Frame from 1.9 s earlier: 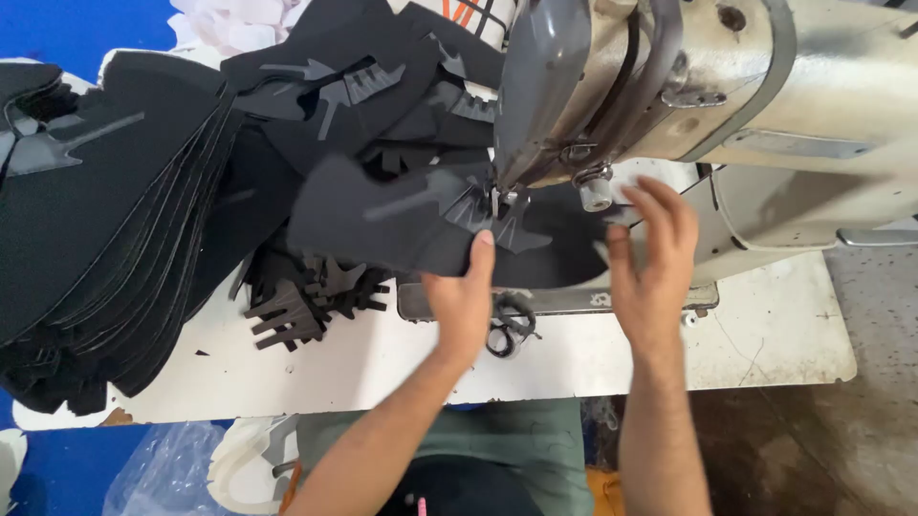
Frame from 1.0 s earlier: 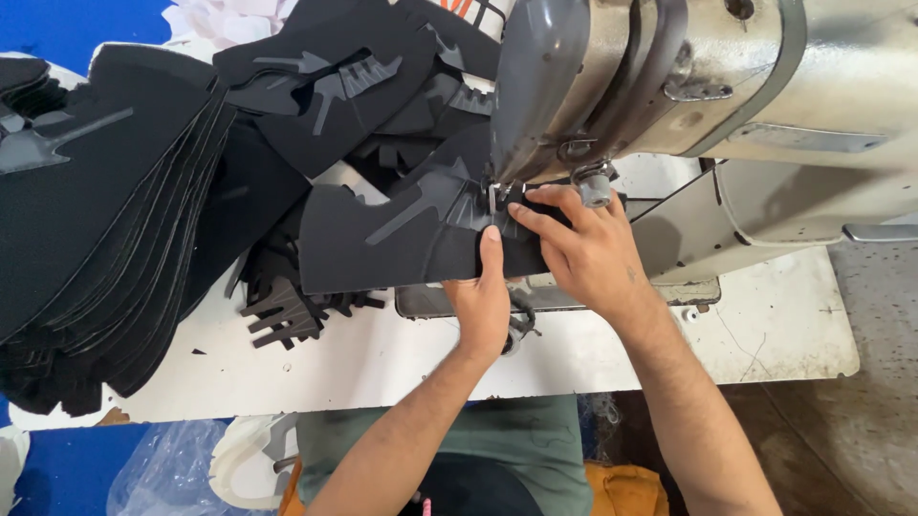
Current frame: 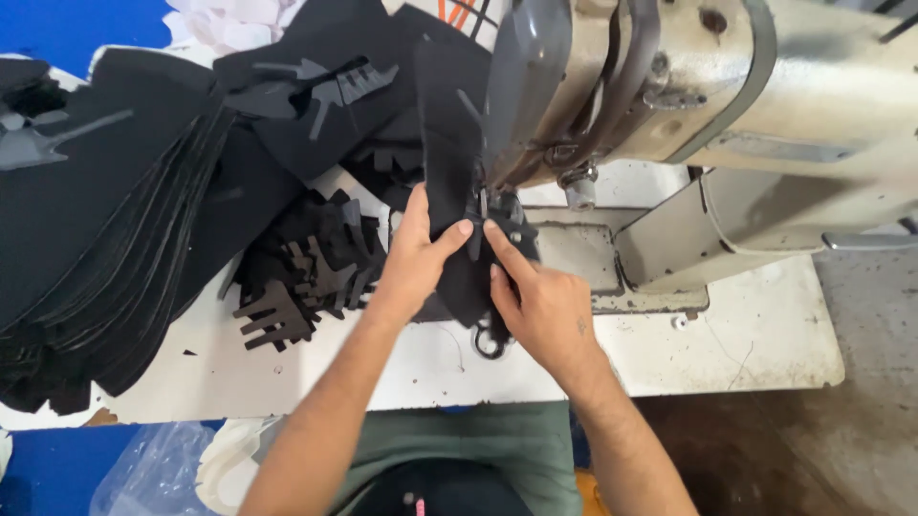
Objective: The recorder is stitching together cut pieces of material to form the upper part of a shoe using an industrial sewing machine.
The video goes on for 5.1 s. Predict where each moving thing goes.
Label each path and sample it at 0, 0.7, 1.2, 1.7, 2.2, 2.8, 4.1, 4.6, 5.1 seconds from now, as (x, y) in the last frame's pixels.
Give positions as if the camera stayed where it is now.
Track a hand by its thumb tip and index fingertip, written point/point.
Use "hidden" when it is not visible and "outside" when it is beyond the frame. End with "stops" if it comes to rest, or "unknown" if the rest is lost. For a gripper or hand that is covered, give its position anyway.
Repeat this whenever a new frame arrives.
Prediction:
black shoe upper with stitched grey trim: (462, 201) (468, 250) (483, 257) (487, 259) (483, 258) (490, 257) (480, 254) (482, 256) (469, 252)
left hand: (469, 224)/(455, 183) (453, 176)/(454, 164) (489, 248)/(484, 226) (490, 241)/(482, 227) (488, 230)/(483, 225) (489, 242)/(484, 221) (475, 216)/(466, 206) (474, 221)/(460, 203) (473, 204)/(464, 185)
right hand: (497, 271)/(489, 225) (537, 254)/(520, 225) (548, 254)/(518, 225) (548, 260)/(516, 225) (539, 267)/(495, 228) (553, 254)/(527, 217) (541, 262)/(495, 228) (552, 260)/(500, 235) (538, 264)/(493, 221)

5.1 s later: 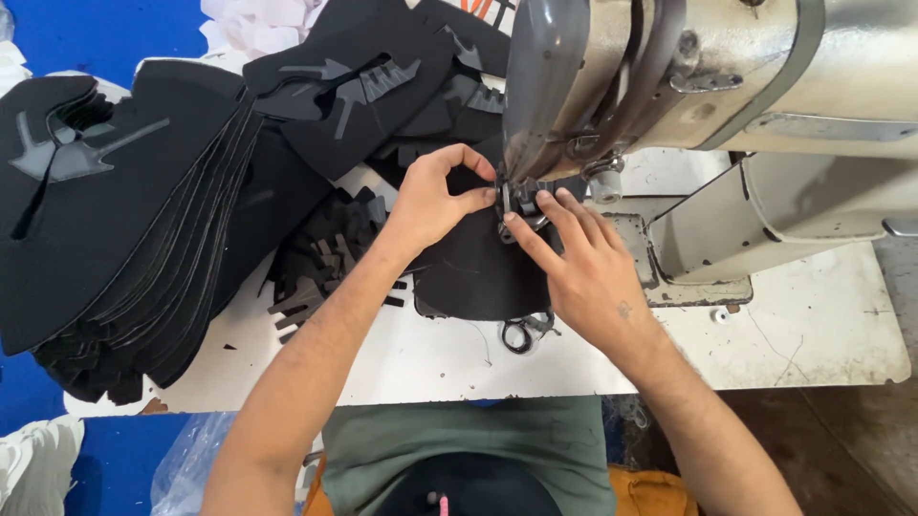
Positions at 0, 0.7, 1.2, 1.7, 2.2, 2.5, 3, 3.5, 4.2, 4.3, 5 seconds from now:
black shoe upper with stitched grey trim: (488, 247) (493, 242) (514, 227) (505, 222) (506, 218) (502, 218) (496, 213) (445, 205) (455, 171) (469, 171) (503, 195)
left hand: (492, 197)/(483, 177) (491, 191)/(483, 176) (466, 192)/(476, 184) (488, 206)/(478, 188) (488, 199)/(476, 183) (492, 204)/(479, 190) (480, 196)/(482, 195) (509, 236)/(515, 246) (492, 213)/(494, 222) (487, 200)/(486, 194) (496, 212)/(487, 176)
right hand: (559, 258)/(511, 215) (545, 316)/(539, 280) (586, 260)/(612, 212) (556, 269)/(587, 211) (559, 266)/(575, 218) (561, 265)/(578, 217) (569, 258)/(583, 213) (581, 199)/(587, 173) (580, 217)/(589, 189) (574, 233)/(584, 209) (551, 268)/(560, 245)

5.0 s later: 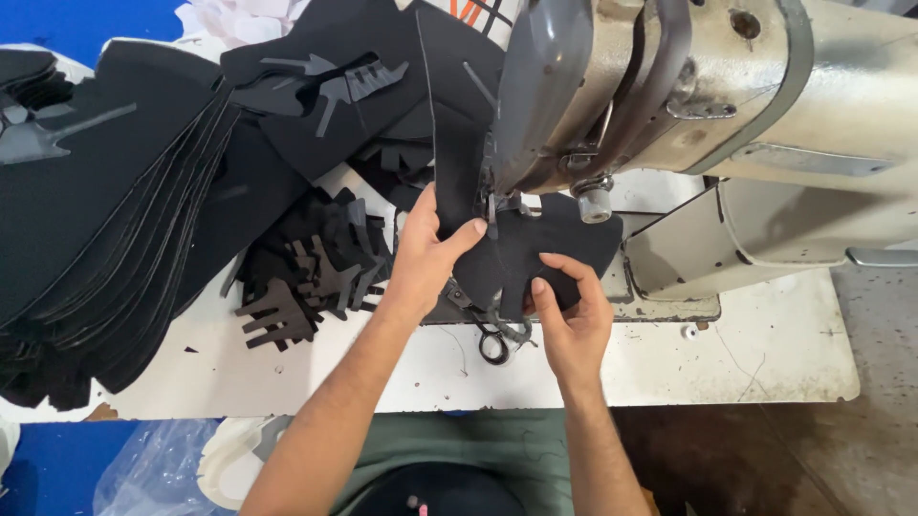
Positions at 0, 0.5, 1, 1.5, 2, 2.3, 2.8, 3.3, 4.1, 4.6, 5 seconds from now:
black shoe upper with stitched grey trim: (495, 208) (494, 189) (411, 148) (434, 234) stops
black shoe upper with grey arrows: (83, 172) (83, 172) (83, 172) (83, 172) (69, 199) (425, 323) (500, 311) (485, 323) (474, 329) stops
left hand: (483, 223)/(475, 187) (479, 203)/(469, 165) (440, 180)/(432, 157) (107, 174)/outside (72, 264)/outside (395, 418)/(296, 311) (437, 367)/(427, 342) (282, 308)/(286, 293) (427, 360)/(425, 355) (432, 362)/(428, 359) (433, 361)/(430, 360)
right hand: (535, 281)/(544, 258) (546, 255)/(552, 235) (586, 193)/(593, 186) (570, 346)/(566, 334) (467, 398)/(455, 393) (521, 403)/(498, 369) (496, 352)/(510, 321) (482, 350)/(488, 333) (493, 347)/(476, 335) (502, 344)/(478, 337) (472, 354)/(466, 349)

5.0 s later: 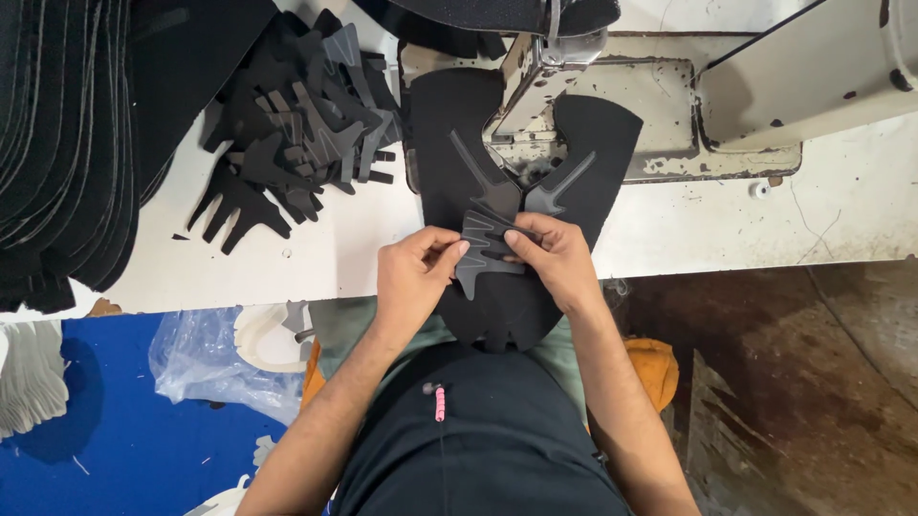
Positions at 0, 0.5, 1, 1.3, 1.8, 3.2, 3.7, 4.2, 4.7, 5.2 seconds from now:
black shoe upper with grey arrows: (514, 204) (514, 204) (514, 204) (514, 204) (514, 204) (501, 218) (501, 213) (502, 217) (532, 184) (508, 162)
grey comb-shaped trim piece: (488, 248) (486, 250) (486, 249) (486, 250) (486, 251) (491, 270) (495, 274) (495, 274) (487, 236) (471, 179)
left hand: (465, 244)/(460, 243) (464, 244)/(460, 245) (463, 244)/(457, 243) (464, 245)/(458, 244) (465, 245)/(458, 244) (474, 244)/(470, 232) (482, 252)/(472, 233) (482, 252)/(476, 240) (524, 213)/(514, 177) (512, 142)/(527, 112)
right hand: (509, 235)/(502, 230) (510, 235)/(501, 228) (510, 235)/(500, 227) (509, 235)/(500, 227) (508, 235)/(501, 231) (522, 255)/(508, 238) (519, 253)/(513, 251) (521, 263)/(524, 267) (538, 260)/(541, 268) (526, 198)/(523, 208)

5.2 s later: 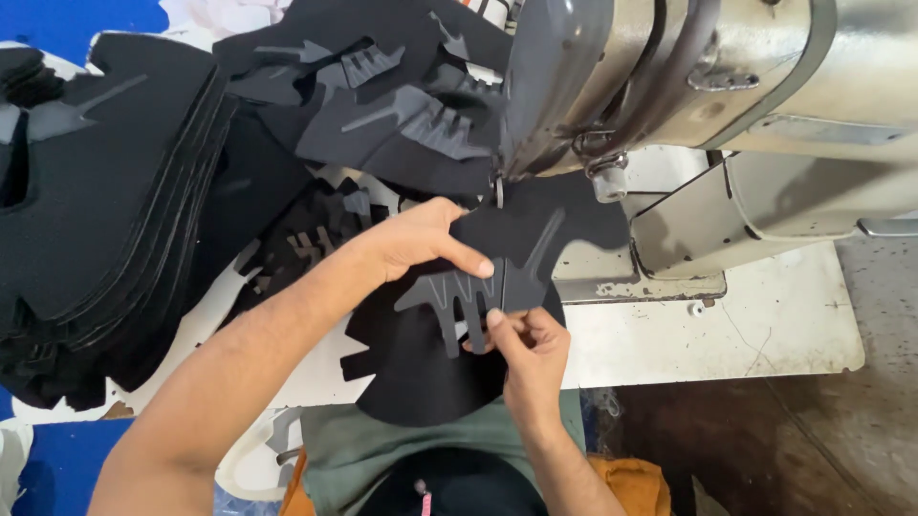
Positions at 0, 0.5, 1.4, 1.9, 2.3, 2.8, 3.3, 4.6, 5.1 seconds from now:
black shoe upper with grey arrows: (480, 287) (458, 261) (466, 252) (471, 247) (471, 249) (472, 248) (474, 247) (472, 256) (459, 247)
grey comb-shaped trim piece: (452, 301) (458, 246) (485, 248) (490, 236) (490, 235) (494, 240) (487, 236) (479, 237) (477, 221)
left hand: (481, 275)/(492, 252) (480, 211)/(492, 197) (498, 243)/(500, 227) (499, 251)/(500, 234) (502, 248)/(496, 235) (497, 252)/(503, 225) (496, 246)/(498, 234) (489, 205)/(472, 184) (484, 182)/(469, 164)
right hand: (495, 314)/(493, 322) (504, 252)/(502, 269) (502, 245)/(497, 256) (528, 230)/(501, 245) (526, 230)/(502, 248) (526, 231)/(498, 245) (528, 232)/(499, 244) (513, 231)/(511, 252) (511, 211)/(498, 252)

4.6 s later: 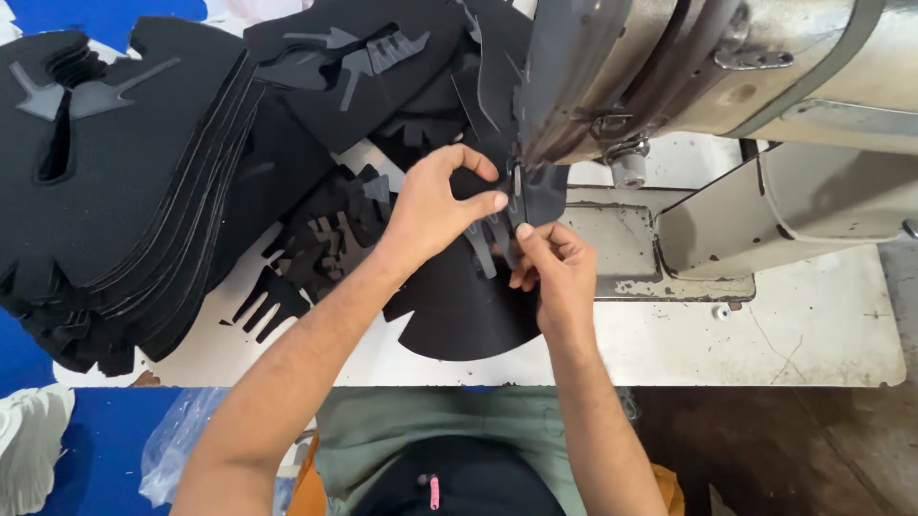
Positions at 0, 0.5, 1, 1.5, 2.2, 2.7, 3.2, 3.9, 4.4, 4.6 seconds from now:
black shoe upper with stitched grey trim: (492, 79) (492, 79) (492, 79) (492, 79) (492, 79) (492, 79) (492, 79) (298, 71) (240, 156) (233, 158)
black shoe upper with grey arrows: (480, 251) (469, 241) (467, 239) (523, 227) (504, 222) (501, 223) (500, 221) (506, 215) stops
grey comb-shaped trim piece: (488, 232) (486, 216) (481, 212) (512, 242) (513, 232) (512, 235) (513, 234) (523, 221) stops
black-handled scissors: (502, 358) (502, 358) (502, 358) (502, 358) (502, 358) (502, 358) (502, 358) (459, 321) (459, 340) (452, 351)
left hand: (498, 200)/(482, 178) (495, 177)/(480, 159) (489, 169)/(466, 134) (489, 208)/(473, 189) (481, 202)/(462, 183) (481, 205)/(459, 181) (481, 208)/(457, 186) (379, 171)/(360, 152) (378, 217)/(357, 211) (379, 220)/(358, 212)
right hand: (523, 228)/(520, 248) (521, 206)/(506, 248) (548, 347)/(541, 306) (638, 215)/(643, 178) (814, 279)/(890, 232) (798, 288)/(865, 239) (785, 283)/(861, 244) (516, 339)/(525, 293) (497, 358)/(503, 323) (475, 362)/(499, 338)

